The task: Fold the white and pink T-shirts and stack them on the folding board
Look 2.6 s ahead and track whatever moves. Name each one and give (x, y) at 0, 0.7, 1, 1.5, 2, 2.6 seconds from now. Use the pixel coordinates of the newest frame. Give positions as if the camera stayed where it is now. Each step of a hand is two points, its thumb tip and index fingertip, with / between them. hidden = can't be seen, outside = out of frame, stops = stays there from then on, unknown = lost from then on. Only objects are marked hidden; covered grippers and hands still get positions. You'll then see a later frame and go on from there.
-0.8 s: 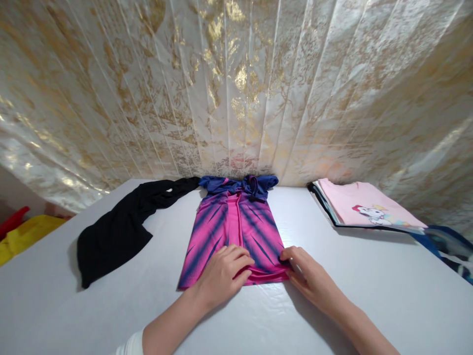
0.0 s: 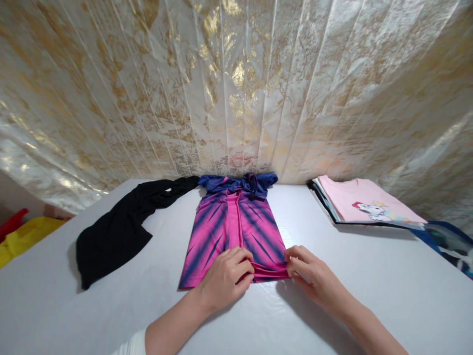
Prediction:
left hand: (251, 272)/(254, 277) (251, 274)/(253, 278) (252, 275)/(255, 278) (259, 280)/(260, 281) (253, 265)/(260, 263) (238, 279)/(255, 272)
right hand: (295, 270)/(290, 280) (295, 273)/(289, 279) (300, 280)/(294, 289) (303, 280)/(293, 281) (297, 275)/(287, 273) (301, 280)/(291, 287)

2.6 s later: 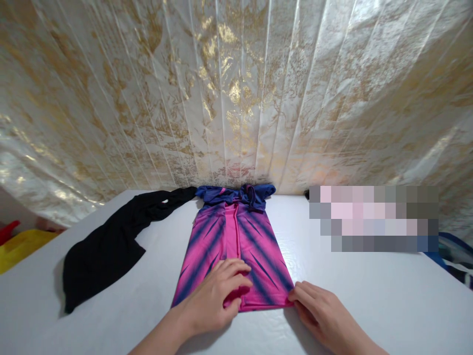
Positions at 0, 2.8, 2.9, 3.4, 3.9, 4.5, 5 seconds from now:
pink and blue patterned T-shirt: (233, 242) (227, 269) (231, 269) stops
left hand: (234, 299)/(252, 291) (212, 337)/(207, 340) (206, 317)/(208, 302) (201, 308)/(204, 275) (187, 283)/(194, 259) (186, 318)/(201, 287) (204, 335)/(221, 302)
right hand: (301, 301)/(291, 308) (224, 207)/(228, 201) (220, 212)/(222, 204) (200, 258)/(204, 235) (195, 344)/(192, 296) (214, 342)/(194, 308) outside

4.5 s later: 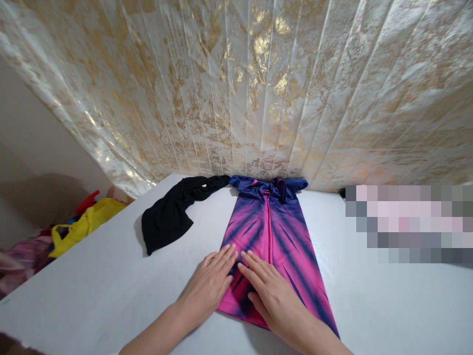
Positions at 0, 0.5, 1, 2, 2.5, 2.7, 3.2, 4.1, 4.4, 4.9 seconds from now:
left hand: (230, 275)/(240, 255) (247, 288)/(259, 268) (253, 288)/(264, 266) (257, 278)/(261, 251) (269, 278)/(266, 246) (270, 283)/(267, 248) (285, 296)/(290, 258) (264, 269)/(266, 241) (270, 279)/(270, 249) (266, 297)/(272, 264)
right hand: (255, 295)/(238, 268) (269, 323)/(260, 322) (261, 328)/(261, 328) (282, 277)/(272, 270) (275, 272)/(274, 244) (275, 279)/(274, 248) (282, 238)/(278, 223) (261, 226)/(258, 211) stops

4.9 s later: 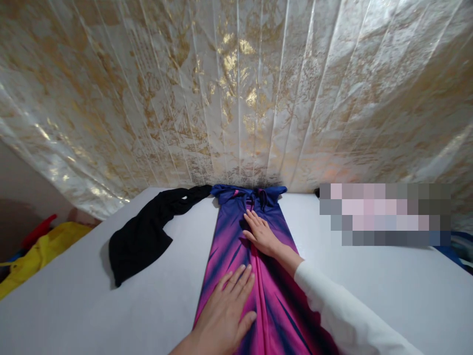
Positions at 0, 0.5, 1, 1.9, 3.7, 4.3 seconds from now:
pink and blue patterned T-shirt: (253, 264) (252, 268) (249, 246) (250, 244) (248, 232) (249, 228)
left hand: (252, 314)/(257, 277) (242, 259)/(240, 239) (237, 232)/(235, 219) (248, 262)/(248, 243) (261, 248)/(271, 242) (238, 196)/(240, 195)
right hand: (245, 234)/(242, 218) (255, 310)/(255, 270) (251, 252)/(248, 232) (260, 303)/(250, 304) (284, 214)/(279, 212) (274, 195)/(278, 194)

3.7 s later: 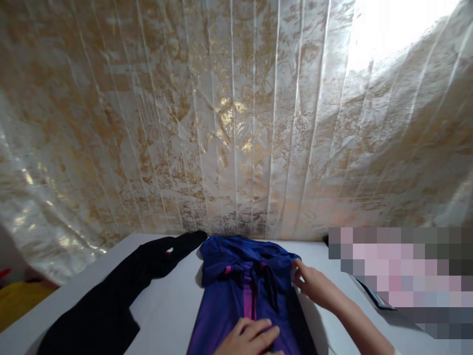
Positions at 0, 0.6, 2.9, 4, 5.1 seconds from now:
pink and blue patterned T-shirt: (248, 308) (250, 296) outside (256, 309) (253, 300)
left hand: (269, 346)/(281, 332) (236, 247)/(238, 246) (221, 342)/(233, 330) (235, 244)/(230, 244) (219, 251)/(222, 248)
right hand: (294, 277)/(288, 272) (279, 243)/(283, 242) unknown

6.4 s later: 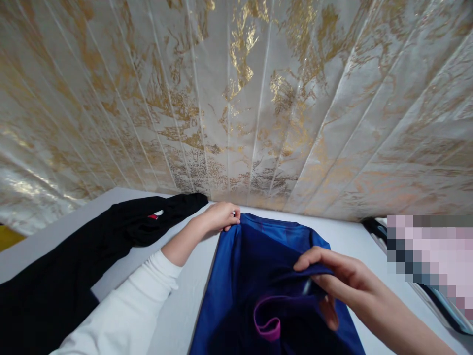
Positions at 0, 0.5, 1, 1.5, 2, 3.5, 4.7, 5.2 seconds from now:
pink and blue patterned T-shirt: (270, 306) (270, 309) (280, 341) (278, 343) (283, 338) (292, 335) outside outside
left hand: (239, 224)/(237, 227) (240, 223)/(238, 225) (243, 334)/(256, 282) outside (266, 354)/(276, 335) (251, 257)/(249, 235) outside unknown
right hand: (304, 271)/(291, 268) (314, 314)/(275, 304) outside (320, 308)/(303, 315) outside/(356, 341) (324, 282)/(312, 272) outside outside

